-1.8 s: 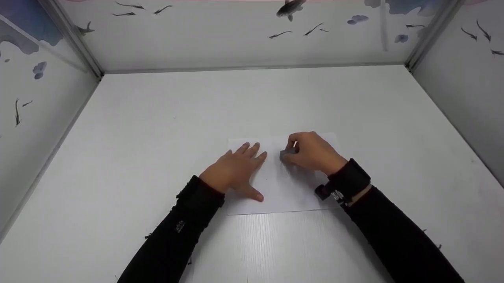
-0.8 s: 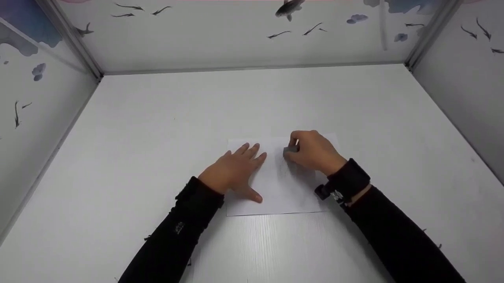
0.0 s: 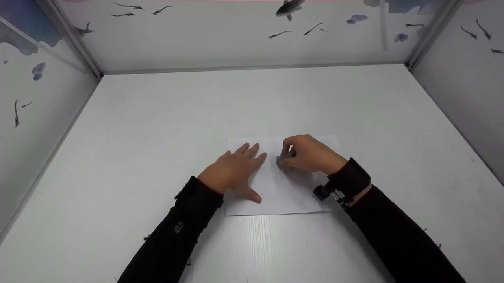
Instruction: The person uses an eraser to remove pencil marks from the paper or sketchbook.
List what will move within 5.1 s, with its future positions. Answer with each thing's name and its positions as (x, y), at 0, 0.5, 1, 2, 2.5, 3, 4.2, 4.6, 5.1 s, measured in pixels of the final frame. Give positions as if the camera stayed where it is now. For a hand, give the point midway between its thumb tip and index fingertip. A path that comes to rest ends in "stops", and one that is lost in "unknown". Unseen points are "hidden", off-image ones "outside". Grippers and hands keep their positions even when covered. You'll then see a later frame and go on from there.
grey eraser: (283, 160) (282, 156) (282, 158) (290, 153) (284, 164) (285, 161) (282, 172) (284, 165) (284, 166)
right hand: (286, 161) (285, 160) (284, 162) (291, 158) (289, 165) (287, 166) (286, 172) stops

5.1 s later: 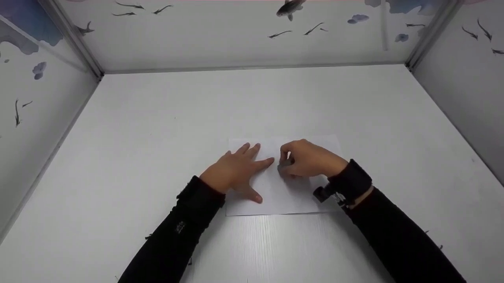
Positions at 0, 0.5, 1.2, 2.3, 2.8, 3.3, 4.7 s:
grey eraser: (284, 166) (283, 169) (282, 168) (283, 159) (289, 153) (285, 162) (284, 163)
right hand: (287, 171) (288, 171) (286, 174) (286, 162) stops

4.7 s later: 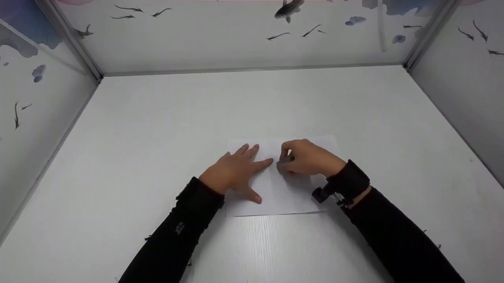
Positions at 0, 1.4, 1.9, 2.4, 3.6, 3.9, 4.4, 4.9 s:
grey eraser: (283, 164) (283, 162) (289, 153) (284, 160) (288, 152) (292, 146) (282, 160) (284, 156)
right hand: (288, 163) (286, 165) (288, 159) (285, 164) (289, 155) (293, 151) (285, 160) (286, 160)

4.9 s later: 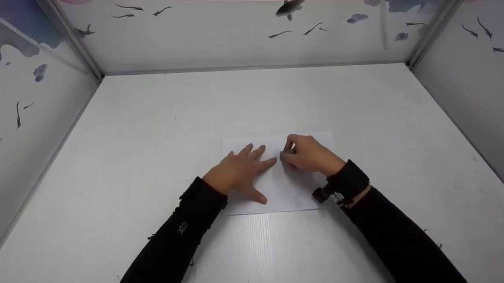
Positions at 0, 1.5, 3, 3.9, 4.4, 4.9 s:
grey eraser: (286, 155) (279, 170) (280, 167) (281, 163) (281, 166) (282, 168)
right hand: (287, 159) (283, 172) stops

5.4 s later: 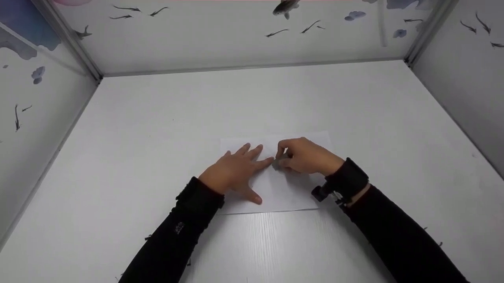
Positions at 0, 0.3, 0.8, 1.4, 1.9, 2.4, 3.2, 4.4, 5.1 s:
grey eraser: (280, 162) (279, 164) (280, 164) (282, 167) (284, 158) (280, 165) (286, 154) (285, 151) (286, 149)
right hand: (284, 167) (284, 167) (284, 167) (285, 168) (286, 164) (285, 164) (287, 160) stops

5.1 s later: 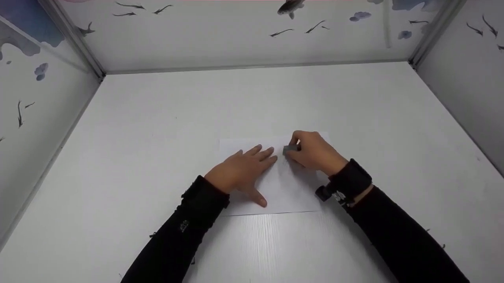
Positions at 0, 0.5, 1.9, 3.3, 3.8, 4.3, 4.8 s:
grey eraser: (289, 149) (283, 158) (291, 150) (286, 155) (283, 161) (281, 169) (281, 164)
right hand: (290, 157) (289, 159) (292, 156) (289, 160) (286, 165) (285, 169) (284, 170)

